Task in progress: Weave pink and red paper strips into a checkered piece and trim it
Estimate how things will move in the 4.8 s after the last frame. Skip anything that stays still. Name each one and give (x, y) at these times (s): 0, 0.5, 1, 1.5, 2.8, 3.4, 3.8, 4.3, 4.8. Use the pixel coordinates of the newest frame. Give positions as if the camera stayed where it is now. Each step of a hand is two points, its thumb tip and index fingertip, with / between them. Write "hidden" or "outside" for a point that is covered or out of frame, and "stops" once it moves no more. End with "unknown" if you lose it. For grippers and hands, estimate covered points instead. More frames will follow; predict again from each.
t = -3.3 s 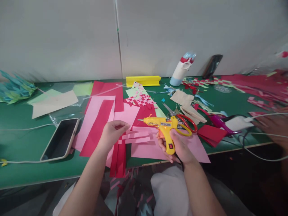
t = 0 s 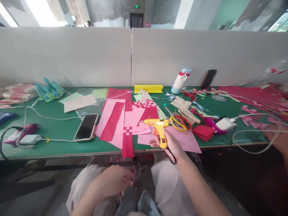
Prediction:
yellow hot glue gun: (159, 127) (159, 124) (177, 135) (196, 166) (178, 171) (185, 160) (181, 156) (170, 154) (166, 154)
left hand: (129, 179)/(135, 178) (141, 138)/(139, 135) (141, 173)/(145, 179) (133, 175)/(130, 168) (147, 177)/(145, 177) unknown
right hand: (162, 127)/(156, 135) (161, 125)/(153, 132) (183, 136)/(170, 142) (205, 168)/(187, 176) (185, 172)/(171, 183) (192, 161)/(179, 169) (187, 157)/(173, 161) (176, 155)/(164, 163) (172, 155)/(161, 163)

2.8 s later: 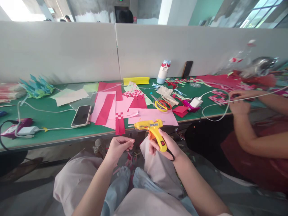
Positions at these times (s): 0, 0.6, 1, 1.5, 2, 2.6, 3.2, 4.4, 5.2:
yellow hot glue gun: (154, 129) (160, 122) (157, 122) (150, 121) (147, 122) (142, 114) (131, 106) (130, 108) (129, 108)
right hand: (158, 129)/(150, 138) (164, 122)/(155, 129) (161, 121)/(153, 126) (154, 121)/(146, 128) (151, 121)/(144, 129) (146, 114)/(139, 121) (133, 105)/(129, 112) (131, 108)/(128, 116) (131, 107)/(129, 117)

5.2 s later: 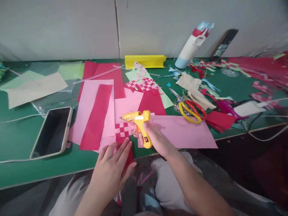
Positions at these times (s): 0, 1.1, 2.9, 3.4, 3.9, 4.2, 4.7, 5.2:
yellow hot glue gun: (140, 122) (145, 118) hidden (168, 105) (156, 109) (147, 114) (153, 120) (153, 120)
pink and red woven paper strips: (122, 131) (122, 129) (123, 129) (123, 128) (104, 122) (93, 125) (97, 128) (97, 129)
left hand: (132, 161)/(131, 142) (136, 157)/(130, 138) (139, 144)/(139, 133) (125, 131)/(123, 122) (113, 121)/(106, 117) (99, 124)/(92, 117) (103, 128)/(98, 121) (102, 129)/(93, 124)
right hand: (145, 123)/(139, 138) (150, 118)/(140, 129) unknown

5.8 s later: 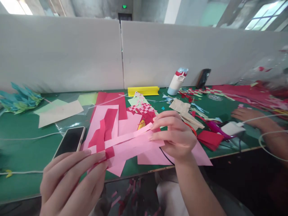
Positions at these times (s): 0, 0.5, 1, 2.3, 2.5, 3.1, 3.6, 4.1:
pink and red woven paper strips: (103, 151) (97, 160) (108, 147) (114, 142) (119, 145) (123, 140) (117, 139) (100, 134)
left hand: (103, 166)/(107, 167) (96, 181)/(102, 184) (109, 148)/(99, 144) (122, 142)/(115, 136) (127, 144)/(121, 138) (124, 145)/(122, 143) (119, 142)/(118, 142) (103, 136)/(101, 134)
right hand: (153, 136)/(150, 140) (158, 139)/(153, 144) (150, 132)/(149, 133) (147, 118)/(146, 117) (131, 135)/(128, 129) (128, 136)/(132, 137) (132, 142)/(130, 134) (136, 121)/(134, 128)

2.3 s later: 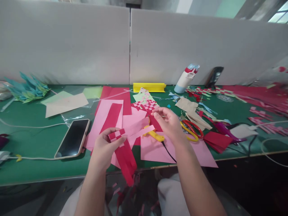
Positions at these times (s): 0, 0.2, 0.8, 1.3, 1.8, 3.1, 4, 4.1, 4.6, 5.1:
pink and red woven paper strips: (119, 136) (123, 139) (127, 134) (122, 133) (105, 127) (88, 132) (89, 137) (89, 137) (89, 138) (110, 146)
left hand: (127, 136)/(120, 130) (131, 139)/(126, 133) (129, 140)/(126, 137) (124, 136)/(122, 137) (108, 129)/(106, 127) (92, 136)/(88, 135) (93, 142)/(90, 139) (93, 141)/(90, 139) (95, 142)/(90, 139) (114, 150)/(110, 143)
right hand: (154, 114)/(153, 113) (136, 130)/(134, 124) (134, 131)/(137, 132) (136, 138)/(135, 129) (142, 117)/(139, 123) (137, 181)/(136, 182) (141, 171)/(141, 171) (143, 176)/(145, 178) (149, 195)/(147, 193) (146, 153)/(151, 158)

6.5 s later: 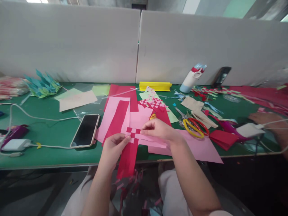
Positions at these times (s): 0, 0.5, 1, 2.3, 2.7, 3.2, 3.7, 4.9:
yellow hot glue gun: (153, 118) (153, 118) (153, 118) (156, 123) (165, 124) (160, 126) (159, 124) (162, 124)
pink and red woven paper strips: (133, 135) (129, 131) (127, 138) (125, 139) (128, 138) stops
left hand: (132, 137)/(130, 139) (114, 128)/(125, 138) (126, 136)/(123, 133) (133, 146)/(131, 146) (143, 142)/(139, 141) (145, 145)/(138, 142) (140, 142)/(136, 143) (134, 142)/(133, 145)
right hand: (140, 134)/(140, 134) (142, 128)/(136, 132) (137, 147)/(137, 143) (161, 129)/(163, 125) (167, 127)/(163, 130) (161, 129)/(157, 133) (162, 128)/(155, 130) (165, 128)/(156, 132)

